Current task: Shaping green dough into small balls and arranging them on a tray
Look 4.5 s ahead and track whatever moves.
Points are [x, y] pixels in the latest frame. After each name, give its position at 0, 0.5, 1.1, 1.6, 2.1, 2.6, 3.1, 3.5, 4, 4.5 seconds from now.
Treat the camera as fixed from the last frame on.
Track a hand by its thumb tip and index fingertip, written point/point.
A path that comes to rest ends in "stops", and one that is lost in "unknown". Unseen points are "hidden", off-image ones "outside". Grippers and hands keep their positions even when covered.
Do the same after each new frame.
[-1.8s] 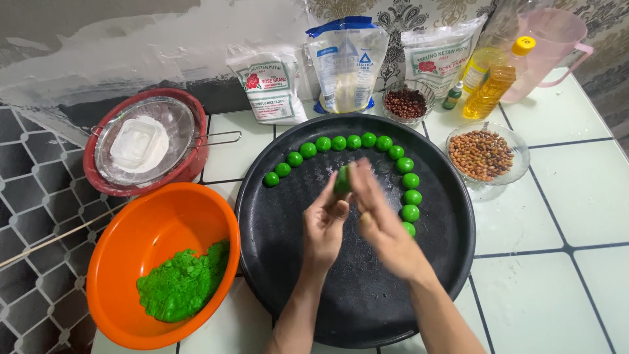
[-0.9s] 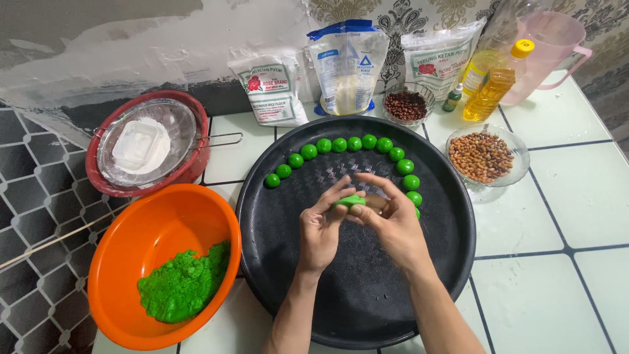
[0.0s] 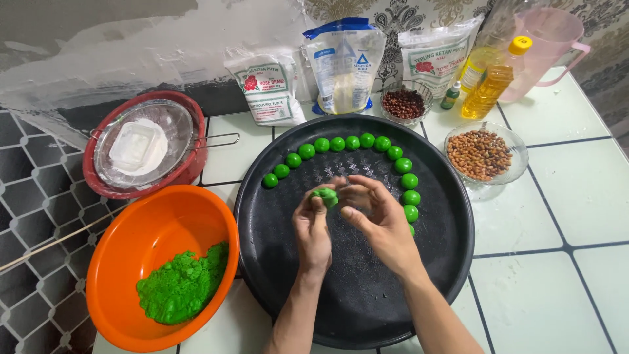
small piece of green dough: [325, 198] [346, 202] [324, 195] [348, 208] [319, 191] [349, 199] [347, 183] [336, 199] [339, 182] [350, 206]
left hand: [318, 194]/[335, 183] [324, 196]/[337, 187] [322, 198]/[331, 180] [354, 213]/[363, 192] [322, 196]/[320, 177] [336, 206]/[353, 177] [336, 196]/[338, 173] [322, 197]/[336, 181] [348, 202]/[333, 168] [349, 214]/[338, 174]
right hand: [342, 210]/[348, 175] [352, 208]/[364, 169] [335, 215]/[343, 170] [344, 218]/[358, 171] [384, 214]/[344, 176] [348, 209]/[361, 168] [350, 207]/[356, 164] [342, 216]/[348, 172] [368, 220]/[358, 163] [348, 219]/[351, 178]

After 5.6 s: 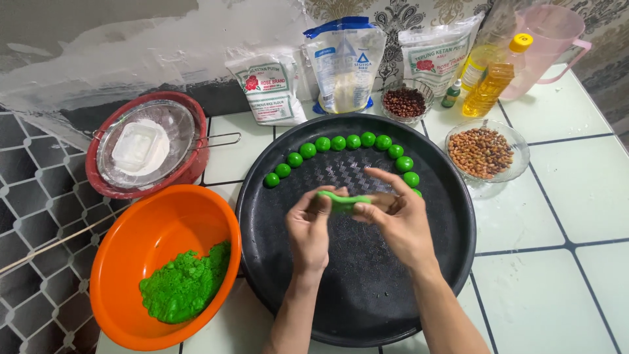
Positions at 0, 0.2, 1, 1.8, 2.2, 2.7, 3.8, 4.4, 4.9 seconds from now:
small piece of green dough: [343, 200] [340, 185] [350, 209] [345, 197] [342, 188] [322, 198] [315, 193] [346, 202] [328, 191]
left hand: [329, 195]/[335, 186] [323, 199]/[336, 173] [339, 204]/[347, 194] [346, 207]/[331, 167] [318, 192]/[334, 174] [312, 197]/[333, 177] [314, 194]/[318, 176] [324, 197]/[335, 188] [322, 194]/[317, 172]
right hand: [353, 209]/[366, 167] [348, 209]/[362, 160] [349, 213]/[355, 171] [347, 204]/[359, 167] [361, 190]/[375, 157] [337, 214]/[347, 167] [351, 214]/[347, 177] [348, 214]/[361, 168] [349, 208]/[357, 167]

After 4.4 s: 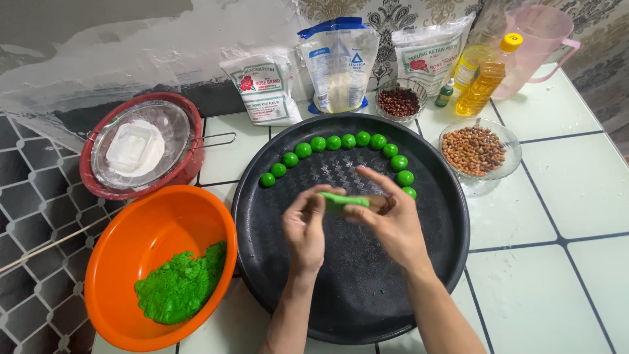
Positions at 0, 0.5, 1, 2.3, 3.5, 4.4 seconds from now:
small piece of green dough: [342, 201] [324, 190] [315, 193] [319, 197] [354, 194] [338, 197]
left hand: [320, 195]/[331, 186] [318, 193]/[313, 171] [313, 195]/[316, 177] [317, 197]/[319, 184] [344, 208]/[305, 165] [305, 206]/[336, 179]
right hand: [344, 212]/[357, 166] [345, 206]/[353, 165] [355, 212]/[344, 189] [339, 205]/[350, 164] [341, 204]/[358, 157] [340, 210]/[348, 168]

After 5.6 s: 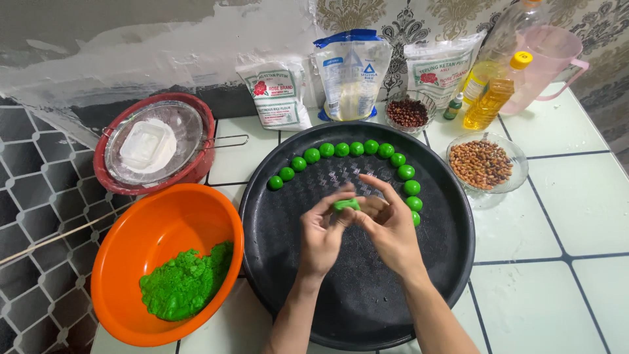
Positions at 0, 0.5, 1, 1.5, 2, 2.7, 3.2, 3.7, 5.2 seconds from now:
small piece of green dough: [346, 206] [323, 192] [349, 213] [323, 191] [340, 207] [357, 199] [350, 193] [352, 203] [342, 186]
left hand: [353, 210]/[356, 195] [321, 196]/[329, 182] [358, 215]/[367, 191] [326, 198]/[326, 178] [321, 201]/[330, 189] [348, 210]/[364, 179] [313, 200]/[343, 178] [338, 206]/[362, 186] [351, 212]/[332, 176]
right hand: [349, 215]/[362, 174] [353, 215]/[357, 176] [350, 220]/[367, 177] [345, 235]/[334, 187] [347, 218]/[358, 182] [355, 210]/[373, 169] [362, 203]/[374, 167] [347, 217]/[361, 172] [367, 206]/[375, 161]

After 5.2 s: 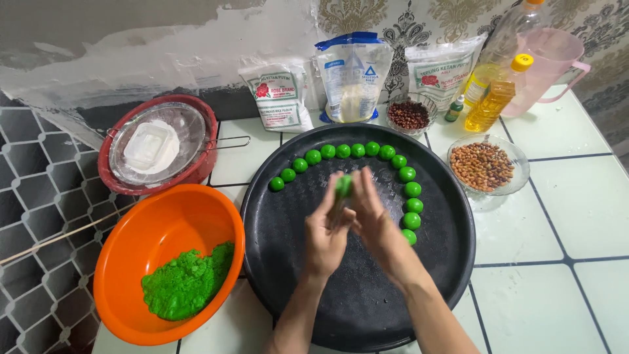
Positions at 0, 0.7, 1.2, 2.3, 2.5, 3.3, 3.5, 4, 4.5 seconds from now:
small piece of green dough: [343, 186] [347, 208] [318, 196] [342, 204] [348, 208] [353, 203] [359, 207] [336, 187] [336, 207]
left hand: [352, 212]/[334, 176] [347, 209]/[354, 195] [309, 196]/[319, 180] [328, 206]/[329, 171] [346, 208]/[351, 174] [331, 210]/[357, 182] [349, 214]/[336, 172] [352, 213]/[332, 180] [337, 204]/[343, 195]
right hand: [367, 206]/[376, 162] [349, 219]/[354, 185] [358, 209]/[353, 191] [342, 219]/[352, 178] [351, 217]/[364, 176] [340, 213]/[362, 167] [346, 215]/[368, 167] [375, 220]/[354, 166] [355, 213]/[357, 180]

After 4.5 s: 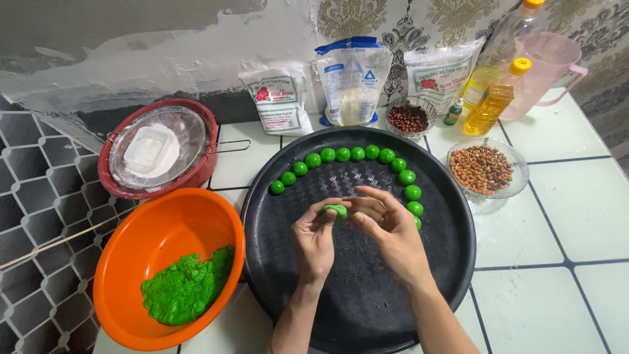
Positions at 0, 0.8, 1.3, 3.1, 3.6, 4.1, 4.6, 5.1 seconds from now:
small piece of green dough: [335, 211] [318, 203] [342, 206] hidden [353, 268] [344, 258] [336, 249] [330, 241]
left hand: [337, 208]/[342, 199] [315, 202]/[322, 193] [331, 205]/[338, 191] [327, 237]/[350, 184] [327, 239]/[343, 185] [319, 237]/[346, 185] [296, 215]/[340, 179] [279, 197]/[333, 164]
right hand: [355, 217]/[356, 184] [359, 216]/[358, 190] [352, 214]/[362, 183] [354, 217]/[365, 179] [373, 227]/[380, 184] [341, 232]/[364, 182] [333, 247]/[344, 165] [374, 190]/[393, 126]

